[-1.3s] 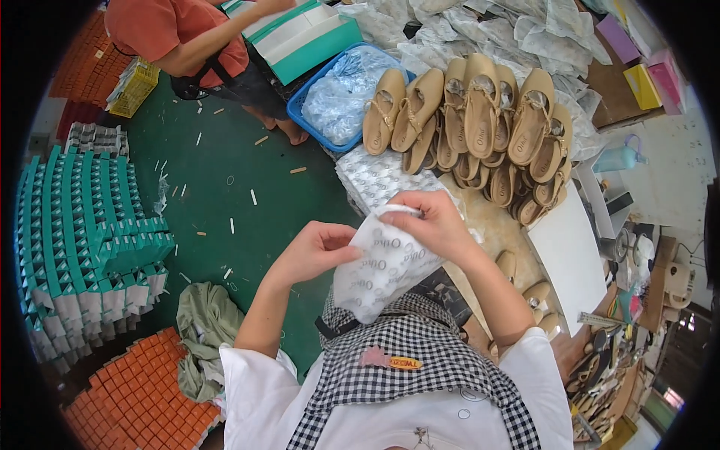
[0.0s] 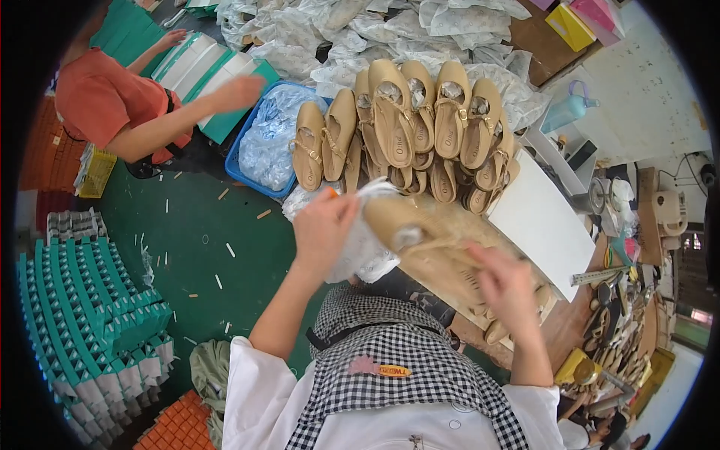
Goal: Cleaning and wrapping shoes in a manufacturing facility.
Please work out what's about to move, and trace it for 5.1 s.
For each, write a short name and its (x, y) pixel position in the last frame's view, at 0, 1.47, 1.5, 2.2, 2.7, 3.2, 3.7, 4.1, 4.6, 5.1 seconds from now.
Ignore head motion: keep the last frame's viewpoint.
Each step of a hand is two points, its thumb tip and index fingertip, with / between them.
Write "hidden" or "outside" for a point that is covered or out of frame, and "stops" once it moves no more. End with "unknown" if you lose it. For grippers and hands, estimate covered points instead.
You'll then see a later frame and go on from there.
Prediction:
bunch of white printed shoe bags: (358, 238) (316, 162) (325, 160) (391, 164) (334, 158) (343, 182) (348, 179) (338, 138) (361, 166) (348, 161)
tan mule shoe: (390, 110) (384, 39) (393, 18) hidden hidden hidden hidden hidden hidden hidden
tan mule shoe: (480, 121) (480, 121) (480, 121) (477, 226) (362, 166) hidden hidden hidden hidden hidden
tan mule shoe: (450, 109) (450, 109) (450, 109) (450, 109) (450, 109) (450, 109) (439, 211) (394, 31) hidden hidden
tan mule shoe: (419, 105) (419, 105) (419, 105) (419, 105) (419, 105) (419, 105) (419, 105) (419, 105) (434, 119) (414, 58)
left hand: (356, 203)/(355, 194) (317, 178)/(317, 178) (301, 164)/(301, 165) (391, 165)/(386, 160) (332, 189)/(331, 197) (318, 172)/(320, 182) (359, 165)/(353, 162) (325, 172)/(325, 165) (354, 153)/(347, 153) (333, 165)/(333, 168)
right hand: (484, 265)/(471, 239) (371, 162)/(369, 143) (358, 162)/(358, 141) (539, 253)/(536, 221) (392, 211)/(396, 176) (385, 196)/(389, 193) (493, 231)/(486, 208) (372, 159)/(364, 149) (463, 141)/(461, 125) (398, 124)/(388, 118)

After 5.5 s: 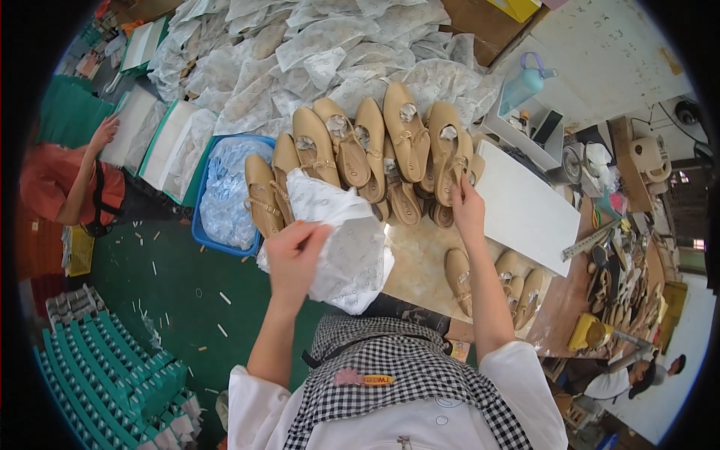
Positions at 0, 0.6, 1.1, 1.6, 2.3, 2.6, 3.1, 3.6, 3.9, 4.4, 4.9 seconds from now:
bunch of white printed shoe bags: (338, 231) (296, 208) (305, 189) (303, 226) (249, 205) (286, 218) (307, 225) (306, 214) (297, 223) (283, 235) (321, 281)
tan mule shoe: (447, 152) (336, 96) hidden hidden hidden hidden hidden hidden hidden hidden hidden
tan mule shoe: (405, 132) (405, 132) (414, 140) (295, 229) hidden hidden hidden hidden hidden hidden hidden
tan mule shoe: hidden hidden hidden (295, 159) (313, 156) (365, 153) (309, 139) hidden hidden hidden hidden
tan mule shoe: hidden hidden hidden hidden hidden hidden (367, 136) (367, 136) (418, 209) (352, 293) (276, 191)
tan mule shoe: hidden hidden hidden hidden hidden hidden hidden (377, 137) (425, 270) stops
left hand: (324, 230)/(322, 225) (292, 227)/(289, 238) (314, 216)/(309, 212) (343, 286)/(338, 272) (226, 237)/(224, 233) (262, 220)/(259, 216) (301, 265)/(303, 258) (286, 224)/(289, 221) (296, 215)/(293, 212) (266, 257)/(262, 246) (283, 289)/(279, 278)
right hand: (469, 184)/(475, 170) (332, 183)/(325, 166) (413, 164)/(419, 157) (337, 243)/(324, 236) (328, 197)/(335, 172) (405, 180)/(397, 169) (333, 186)/(329, 172) (388, 184)/(392, 165) (488, 234)/(474, 207) (412, 285)/(386, 270) (271, 263)/(259, 240)

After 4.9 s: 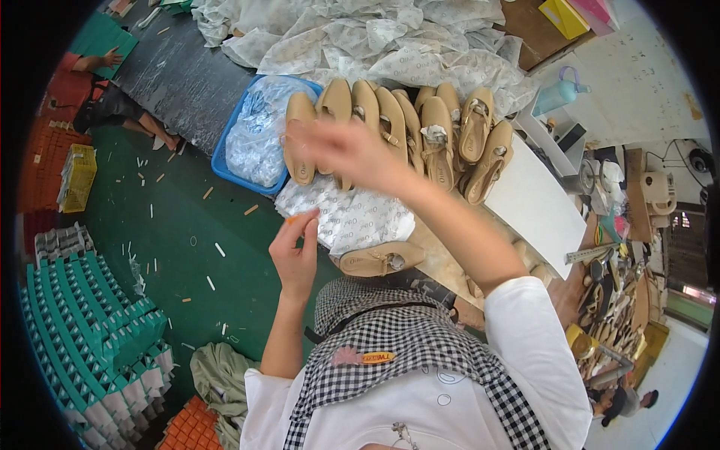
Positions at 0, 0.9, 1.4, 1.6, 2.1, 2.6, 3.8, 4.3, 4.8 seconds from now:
bunch of white printed shoe bags: hidden hidden hidden hidden hidden (338, 239) (295, 232) (374, 233) (315, 227)
tan mule shoe: (380, 259) (380, 259) (380, 259) (380, 259) (380, 259) (380, 259) (380, 259) (456, 248) (311, 253)
left hand: (314, 221)/(312, 208) (303, 212)/(303, 201) (393, 252)/(383, 229) (388, 247)/(378, 224) (393, 246)/(380, 224) (336, 243)/(340, 231) (265, 219)/(275, 232) (355, 214)/(346, 210) (337, 274)/(334, 270)
right hand: (316, 185)/(305, 161) (392, 243)/(385, 228) (413, 220)/(409, 206) (403, 211)/(401, 205) (382, 220)/(395, 222) (371, 214)/(367, 194) (342, 238)/(343, 235) (468, 273)/(472, 261) (352, 252)/(341, 241)

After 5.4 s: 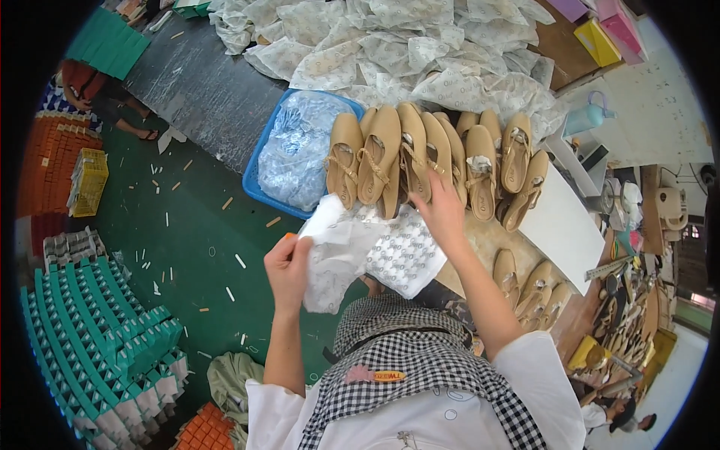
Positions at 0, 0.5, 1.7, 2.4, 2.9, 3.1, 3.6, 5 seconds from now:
bunch of white printed shoe bags: (335, 250) (369, 234) (414, 243) (463, 247) (462, 228) (444, 199) (436, 216) (436, 274)
tan mule shoe: (413, 148) (407, 267) hidden hidden hidden hidden hidden hidden
tan mule shoe: (438, 150) (438, 150) (433, 272) hidden hidden hidden hidden hidden
tan mule shoe: (525, 190) (525, 190) (525, 190) (534, 183) (485, 250) (458, 110) hidden hidden
tan mule shoe: hidden hidden hidden hidden (516, 276) (516, 276) (516, 276) (458, 286)
left hand: (307, 238)/(309, 244) (403, 267)/(397, 265) (448, 288)/(444, 288) (450, 227)/(438, 232) (483, 268)/(478, 261) (437, 216)/(428, 223) (426, 204)/(415, 213) (447, 323)/(442, 321)
right hand: (419, 189)/(425, 177) (435, 270)/(420, 257) (462, 266)/(451, 257) (507, 217)/(522, 205) (499, 290)/(495, 266) (460, 185)/(456, 161) (523, 182)/(533, 175) (450, 283)/(440, 266)

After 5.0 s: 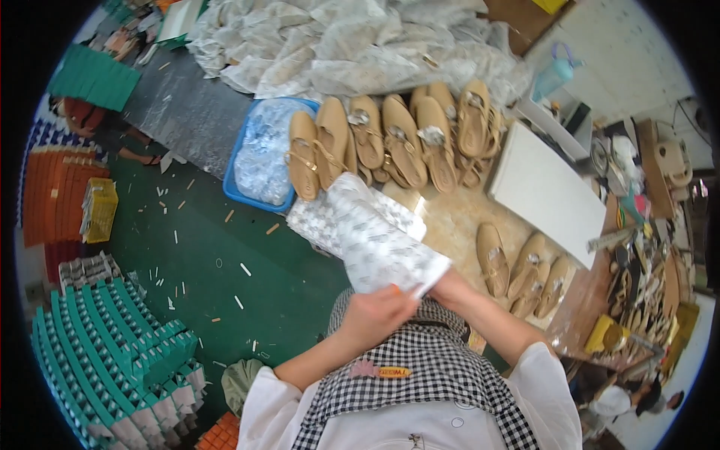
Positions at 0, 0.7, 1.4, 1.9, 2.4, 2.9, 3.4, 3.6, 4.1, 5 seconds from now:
bunch of white printed shoe bags: (382, 245) (298, 218) (321, 183) (383, 194) (321, 195) (256, 252) (286, 229) (338, 219) (358, 197) (355, 210)
tan mule shoe: (331, 141) (346, 143) (368, 46) hidden hidden hidden hidden hidden hidden hidden
tan mule shoe: (474, 117) (474, 117) (474, 117) (483, 119) (324, 151) hidden hidden hidden hidden hidden
tan mule shoe: (303, 154) (303, 154) (303, 154) (303, 154) (303, 154) (303, 154) (367, 250) (370, 246) (363, 145) hidden
tan mule shoe: (435, 144) (435, 144) (435, 144) (435, 144) (435, 144) (435, 144) (435, 144) (435, 144) (435, 144) (446, 235)
left hand: (401, 296)/(395, 295) (277, 216)/(275, 216) (321, 207)/(318, 214) (360, 185)/(356, 186) (341, 232)/(334, 247) (199, 257)/(205, 269) (318, 225)/(318, 219) (389, 258)/(389, 253) (387, 256)/(383, 253) (366, 196)/(362, 194)
right hand: (406, 256)/(396, 241) (348, 180)/(359, 187) (360, 176)/(357, 166) (496, 140)/(506, 128) (349, 181)/(337, 170) (321, 200)/(321, 197) (424, 248)/(402, 224) (403, 261)/(393, 241) (392, 193)/(381, 182) (490, 240)/(478, 223)

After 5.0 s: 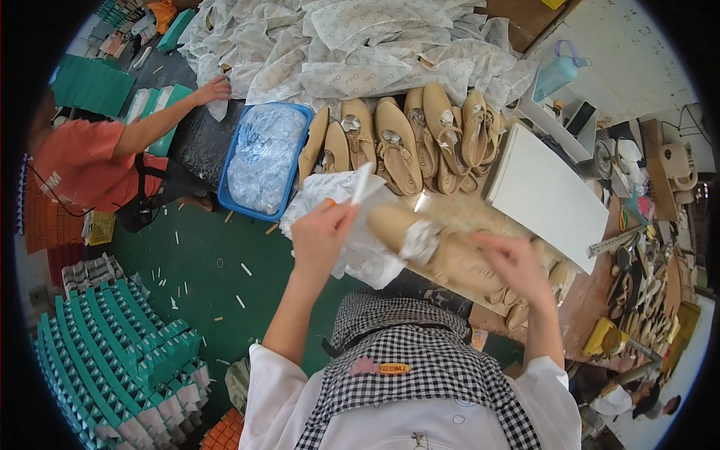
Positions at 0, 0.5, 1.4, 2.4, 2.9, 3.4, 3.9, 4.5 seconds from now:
bunch of white printed shoe bags: (343, 225) (289, 224) (334, 194) (389, 214) (334, 223) (334, 205) (274, 210) (328, 202)
tan mule shoe: (397, 146) (397, 146) (363, 118) hidden hidden hidden hidden hidden
tan mule shoe: (475, 127) (475, 127) (475, 127) (439, 246) hidden hidden hidden hidden
tan mule shoe: (444, 127) (444, 127) (444, 127) (444, 127) (444, 127) (426, 211) hidden hidden
tan mule shoe: hidden hidden hidden (415, 127) (415, 127) (415, 127) (415, 127) (420, 215)
left hand: (354, 210)/(351, 207) (242, 238)/(246, 253) (344, 232)/(338, 238) (402, 257)/(397, 260) (327, 223)/(329, 230) (338, 204)/(334, 206) (225, 220)/(233, 235) (335, 201)/(332, 199)
right hand: (484, 254)/(473, 236) (266, 235)/(264, 226) (384, 179)/(373, 163) (448, 283)/(439, 274) (345, 232)/(345, 225) (464, 251)/(459, 244) (260, 192)/(255, 180) (472, 213)/(461, 206)

